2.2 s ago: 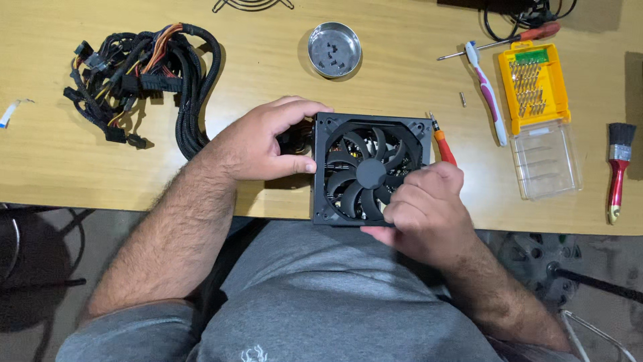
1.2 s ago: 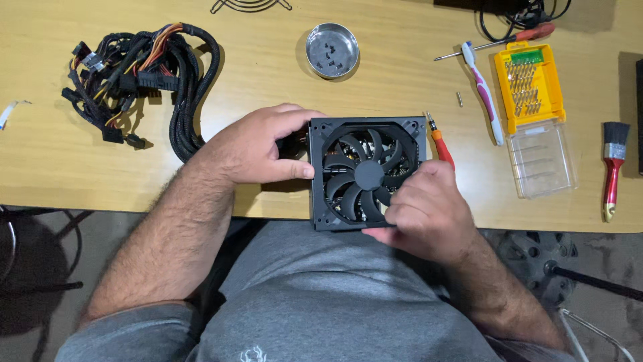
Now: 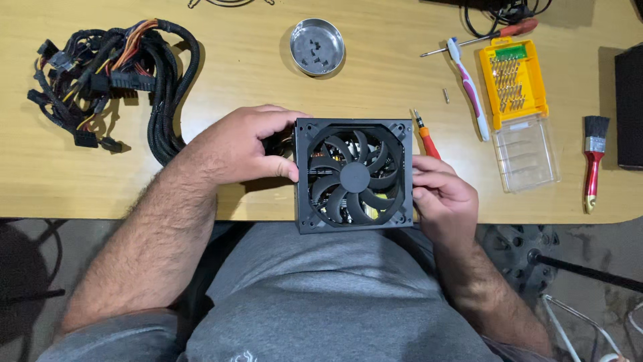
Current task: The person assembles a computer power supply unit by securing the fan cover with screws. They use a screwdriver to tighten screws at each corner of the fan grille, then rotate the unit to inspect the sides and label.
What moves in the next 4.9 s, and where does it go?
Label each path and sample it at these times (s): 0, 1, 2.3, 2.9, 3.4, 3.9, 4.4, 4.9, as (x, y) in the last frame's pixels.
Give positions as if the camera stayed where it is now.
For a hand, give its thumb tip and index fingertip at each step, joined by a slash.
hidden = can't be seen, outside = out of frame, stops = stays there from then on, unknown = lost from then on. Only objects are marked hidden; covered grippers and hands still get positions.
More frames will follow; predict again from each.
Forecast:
black power supply unit with fan and cables: (354, 176) (351, 177) (357, 162) (360, 162) (351, 166) (341, 166) stops
left hand: (303, 178)/(312, 119) (302, 182)/(312, 121) (306, 195)/(305, 115) (310, 196)/(305, 111) (309, 181)/(304, 111) (310, 180)/(310, 112) (314, 183)/(302, 131) (314, 181)/(305, 123)
right hand: (413, 188)/(413, 177) (413, 194)/(409, 166) (405, 221)/(422, 205) (416, 204)/(429, 201) (383, 241)/(351, 107) (363, 222)/(320, 126) (364, 218)/(319, 131) (358, 219)/(319, 132)

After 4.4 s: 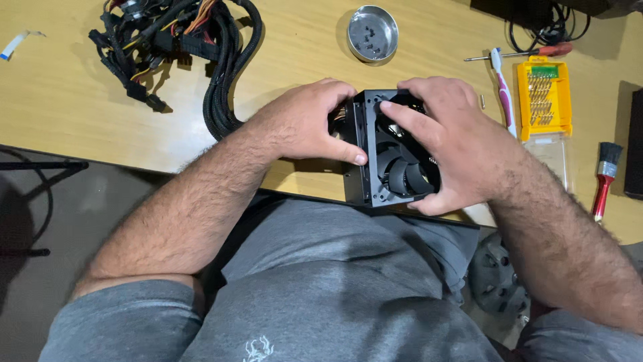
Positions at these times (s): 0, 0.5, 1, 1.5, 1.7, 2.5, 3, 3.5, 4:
black power supply unit with fan and cables: (397, 149) (396, 149) (406, 148) (405, 150) (407, 147) (399, 146) (397, 144) (411, 157) (441, 180)
left hand: (363, 161)/(353, 110) (362, 160)/(356, 104) (362, 146)/(356, 94) (354, 143)/(367, 94) (358, 137)/(370, 90) (357, 217)/(370, 81) (351, 204)/(358, 80) (338, 221)/(372, 101) (418, 252)/(487, 132)
right hand: (405, 202)/(384, 108) (400, 202)/(385, 109) (427, 209)/(474, 100) (430, 201)/(466, 157) (431, 196)/(467, 154) (426, 194)/(431, 187) (389, 233)/(451, 129) (413, 234)/(485, 150) (414, 244)/(466, 184)

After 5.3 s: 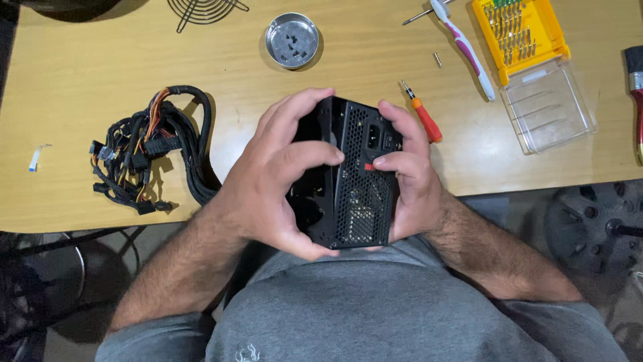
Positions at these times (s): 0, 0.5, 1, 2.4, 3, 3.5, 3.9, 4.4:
black power supply unit with fan and cables: (345, 175) (346, 176) (349, 180) (342, 183) (342, 183) (345, 176) (349, 165) (358, 165)
left hand: (343, 254)/(340, 156) (344, 259)/(349, 159) (353, 262)/(345, 161) (379, 276)/(350, 234) (384, 249)/(357, 232) (356, 261)/(360, 222) (306, 201)/(289, 155) (329, 222)/(290, 154)
right hand: (358, 239)/(381, 164) (346, 224)/(382, 165) (349, 216)/(385, 148) (370, 250)/(411, 155) (367, 246)/(394, 168) (373, 242)/(403, 157) (387, 234)/(408, 132) (424, 208)/(419, 110)

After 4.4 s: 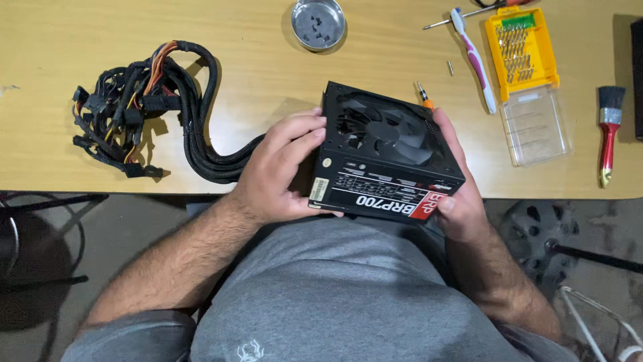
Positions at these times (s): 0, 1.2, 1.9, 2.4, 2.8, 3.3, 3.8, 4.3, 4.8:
black power supply unit with fan and cables: (384, 153) (381, 160) (379, 165) (369, 166) (375, 163) (376, 161) (377, 160) (372, 162) (360, 158)
left hand: (348, 207)/(326, 131) (337, 198)/(341, 102) (313, 171)/(349, 99) (310, 187)/(349, 107) (312, 190)/(350, 106) (305, 174)/(349, 108) (301, 167)/(349, 111) (325, 168)/(316, 105) (365, 239)/(357, 235)
right hand: (441, 202)/(440, 110) (447, 219)/(429, 167) (449, 221)/(381, 86) (439, 232)/(374, 122) (446, 216)/(382, 110) (439, 225)/(401, 108) (454, 216)/(383, 114) (428, 227)/(381, 114) (401, 232)/(376, 110)

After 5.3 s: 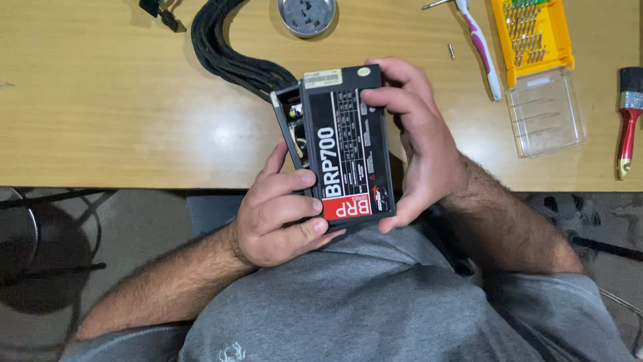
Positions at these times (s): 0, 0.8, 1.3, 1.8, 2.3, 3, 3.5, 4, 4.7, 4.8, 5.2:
black power supply unit with fan and cables: (338, 146) (333, 149) (341, 132) (319, 135) (330, 126) (344, 128) (348, 134) (344, 138) (339, 132) (338, 133) (333, 133)
left hand: (340, 232)/(319, 226) (292, 160)/(289, 73) (276, 118)/(237, 63) (250, 131)/(232, 56) (251, 158)/(228, 68) (343, 200)/(365, 123) (343, 204)/(365, 132) (340, 206)/(355, 143) (343, 195)/(347, 135) (345, 194)/(347, 136) (342, 200)/(350, 128)
right hand: (385, 232)/(368, 96) (358, 224)/(384, 128) (380, 179)/(385, 158) (378, 174)/(365, 160) (364, 167)/(361, 165) (388, 188)/(378, 162) (375, 197)/(380, 157) (375, 204)/(379, 170) (377, 213)/(395, 119) (380, 212)/(401, 104) (376, 181)/(403, 104)

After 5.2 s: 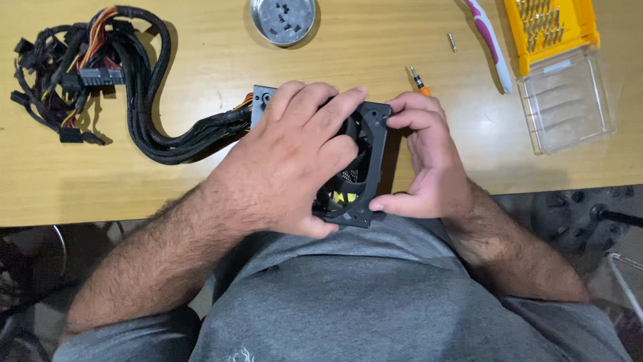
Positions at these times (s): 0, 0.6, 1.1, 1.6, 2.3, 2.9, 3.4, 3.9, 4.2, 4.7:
black power supply unit with fan and cables: (320, 159) (321, 161) (320, 166) (321, 166) (323, 167) (322, 170) (320, 171) stops
left hand: (336, 227)/(336, 155) (341, 212)/(337, 166) (328, 236)/(336, 173) (326, 235)/(325, 173) (333, 231)/(327, 166) (328, 237)/(331, 169) (319, 236)/(318, 167) (332, 238)/(319, 168) (276, 254)/(281, 102) (287, 239)/(272, 141)
right hand: (371, 206)/(394, 121) (371, 226)/(364, 169) (371, 220)/(370, 180) (372, 233)/(384, 175) (364, 248)/(384, 172) (363, 240)/(387, 178) (363, 243)/(385, 175) (363, 247)/(380, 172) (364, 246)/(383, 173) (373, 232)/(385, 193)

